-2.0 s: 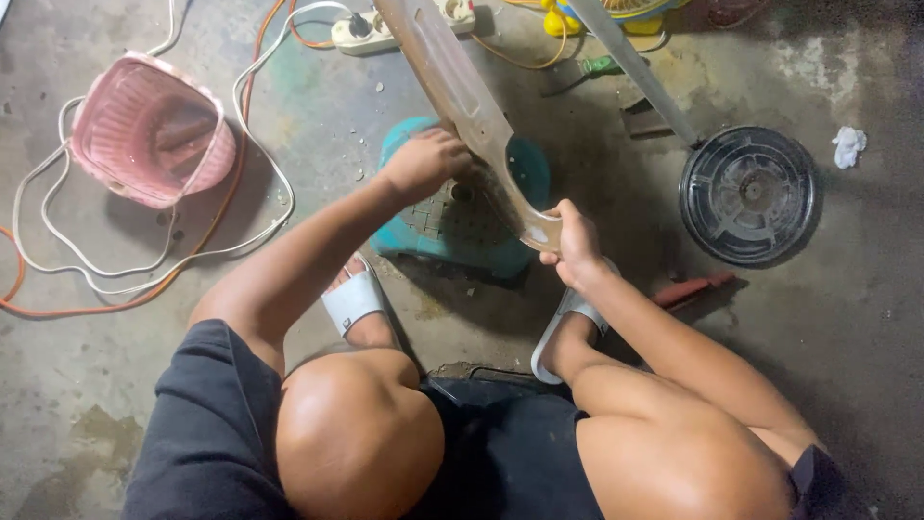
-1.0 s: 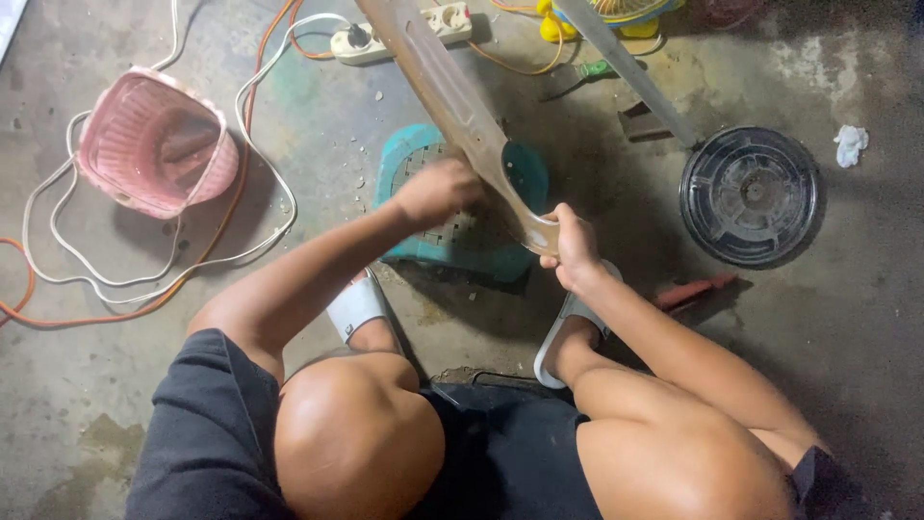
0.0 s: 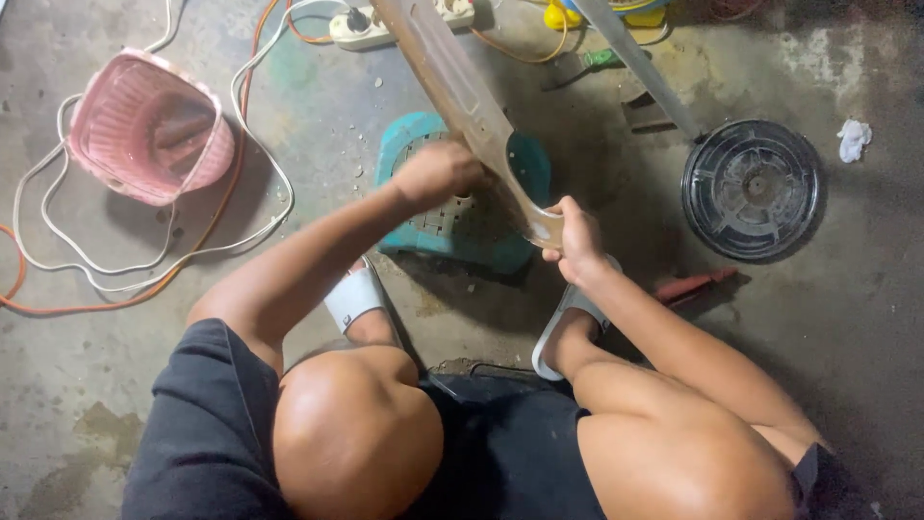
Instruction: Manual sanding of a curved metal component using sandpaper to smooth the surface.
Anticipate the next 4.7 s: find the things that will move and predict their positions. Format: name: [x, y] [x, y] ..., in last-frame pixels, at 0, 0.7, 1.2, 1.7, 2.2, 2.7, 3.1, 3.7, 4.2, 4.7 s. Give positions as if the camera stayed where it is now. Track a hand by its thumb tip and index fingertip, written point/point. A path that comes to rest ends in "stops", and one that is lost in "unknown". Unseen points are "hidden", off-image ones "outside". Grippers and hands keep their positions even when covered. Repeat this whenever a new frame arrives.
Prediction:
small piece of sandpaper: hidden hidden [455, 135] [472, 160] [488, 185] [476, 167] [467, 152] [452, 130] hidden hidden
left hand: [486, 174]/[484, 179] [490, 206]/[494, 204] [468, 176]/[476, 173] [485, 196]/[487, 198] [495, 217]/[503, 212] [487, 204]/[494, 203] [487, 201]/[492, 202] [462, 169]/[470, 164] [476, 188]/[483, 185] [485, 203]/[491, 200]

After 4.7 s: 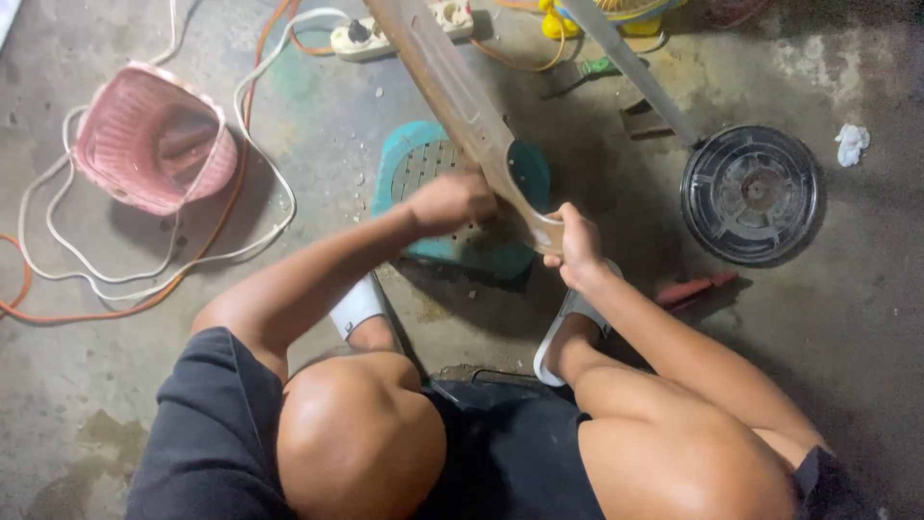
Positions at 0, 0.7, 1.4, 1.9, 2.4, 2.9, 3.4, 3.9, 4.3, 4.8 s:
small piece of sandpaper: hidden [488, 196] hidden hidden [447, 131] hidden hidden hidden hidden hidden
left hand: [485, 210]/[491, 207] [502, 224]/[503, 221] [495, 212]/[493, 210] [484, 199]/[485, 198] [464, 172]/[467, 169] [477, 195]/[480, 192] [488, 209]/[496, 206] [486, 177]/[488, 179] [467, 174]/[472, 172] [479, 190]/[479, 190]

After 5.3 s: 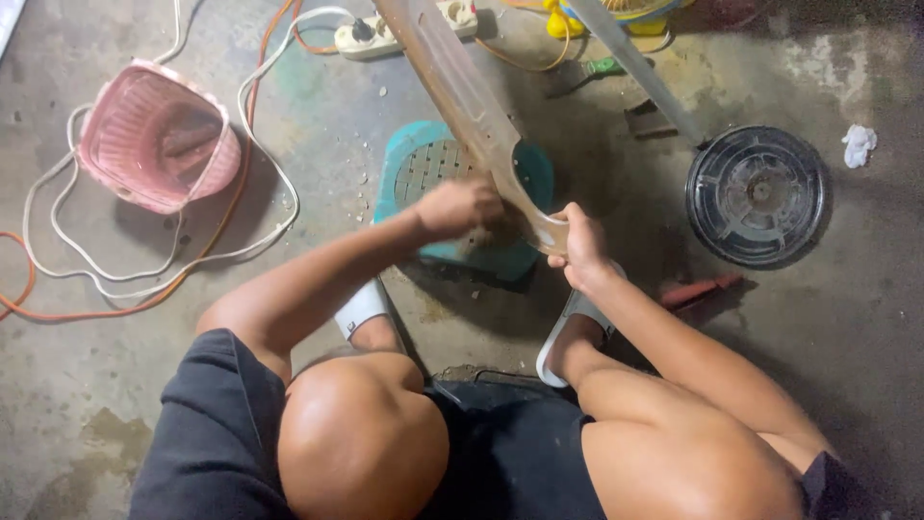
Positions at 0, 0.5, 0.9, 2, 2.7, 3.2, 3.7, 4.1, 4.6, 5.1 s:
small piece of sandpaper: hidden [448, 126] [457, 135] [458, 137] [455, 134] [459, 139] [462, 144] [465, 148] [487, 188] [462, 143]
left hand: [492, 211]/[496, 211] [462, 166]/[472, 165] [471, 182]/[475, 180] [476, 181]/[474, 177] [475, 171]/[470, 174] [492, 205]/[490, 202] [486, 198]/[484, 195] [476, 191]/[480, 186] [489, 214]/[492, 212] [476, 186]/[478, 185]

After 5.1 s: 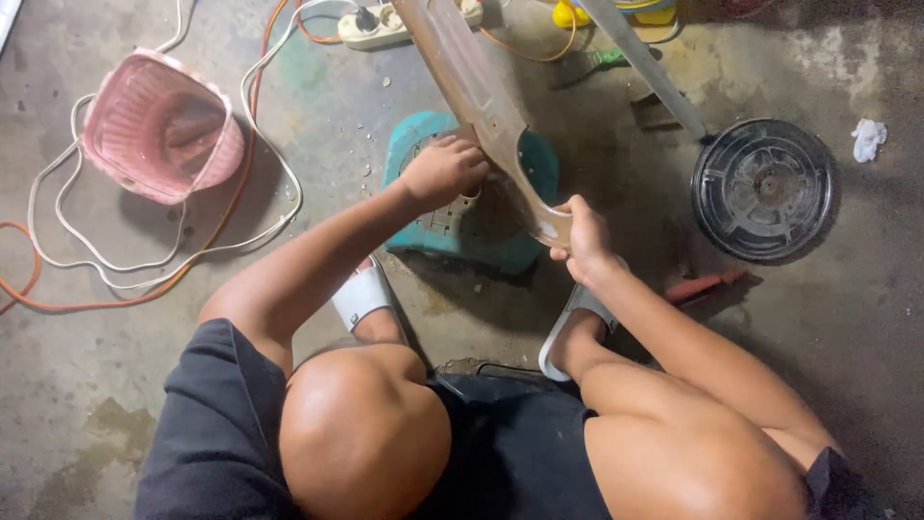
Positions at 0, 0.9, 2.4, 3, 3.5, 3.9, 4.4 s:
small piece of sandpaper: [466, 134] [485, 166] [461, 127] [488, 171] [464, 132] [469, 139] [490, 180]
left hand: [481, 177]/[483, 177] [492, 198]/[495, 195] [472, 169]/[476, 170] [494, 205]/[498, 202] [476, 175]/[483, 171] [479, 183]/[485, 180] [496, 204]/[501, 203]

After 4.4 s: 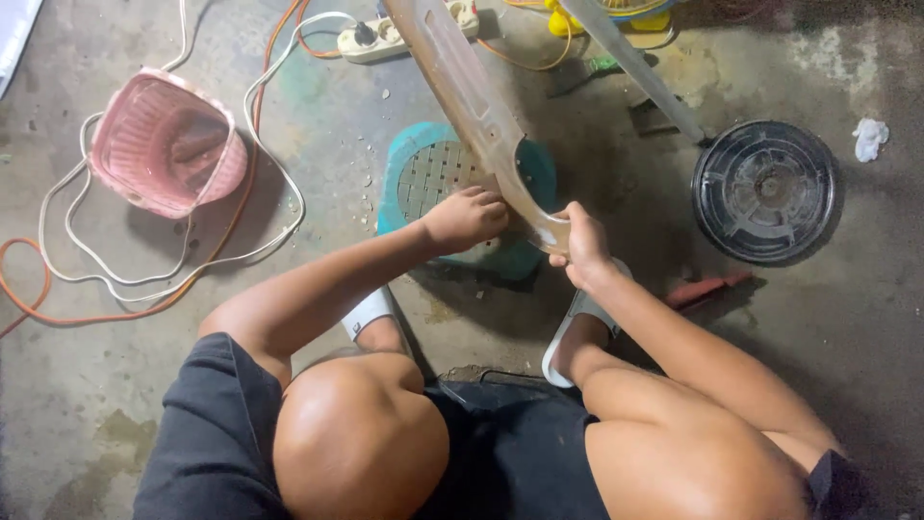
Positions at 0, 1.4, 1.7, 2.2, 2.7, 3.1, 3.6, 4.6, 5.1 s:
long curved metal component: [475, 105] [477, 104] [478, 102] [475, 106] [464, 106] [455, 104] [462, 103] [468, 117] [474, 122]
small piece of sandpaper: [489, 185] [475, 156] [474, 151] hidden hidden hidden [467, 135] [474, 154] [494, 183]
left hand: [496, 208]/[501, 207] [486, 191]/[488, 184] [486, 187]/[487, 182] [490, 182]/[486, 180] [493, 181]/[484, 179] [494, 187]/[488, 183] [487, 167]/[481, 167] [494, 192]/[493, 186] [507, 221]/[516, 212]

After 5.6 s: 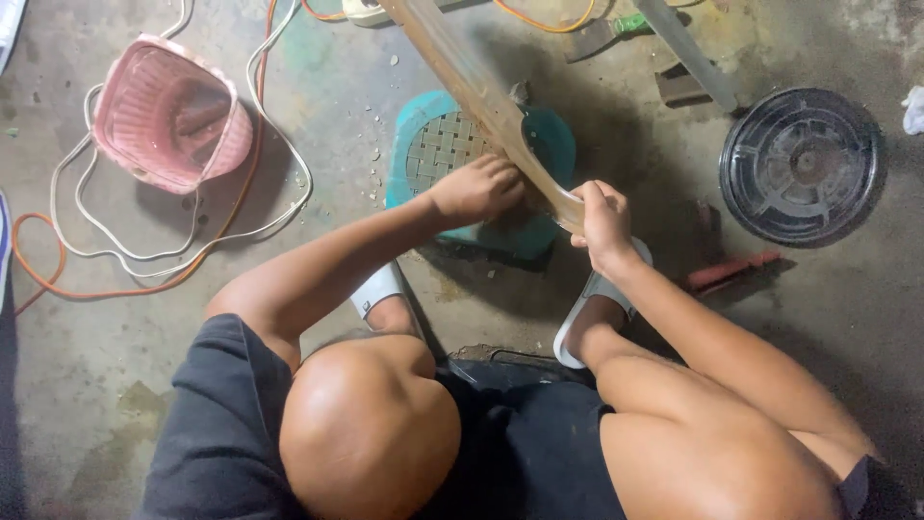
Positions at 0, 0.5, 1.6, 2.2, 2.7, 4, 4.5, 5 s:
small piece of sandpaper: [500, 153] hidden [487, 122] [489, 130] [491, 136] [506, 164] stops
left hand: [514, 188]/[520, 180] [505, 170]/[506, 162] [497, 157]/[494, 153] [508, 180]/[505, 179] [502, 169]/[504, 166] [523, 202]/[525, 197] [496, 155]/[495, 154] [511, 194]/[511, 188]

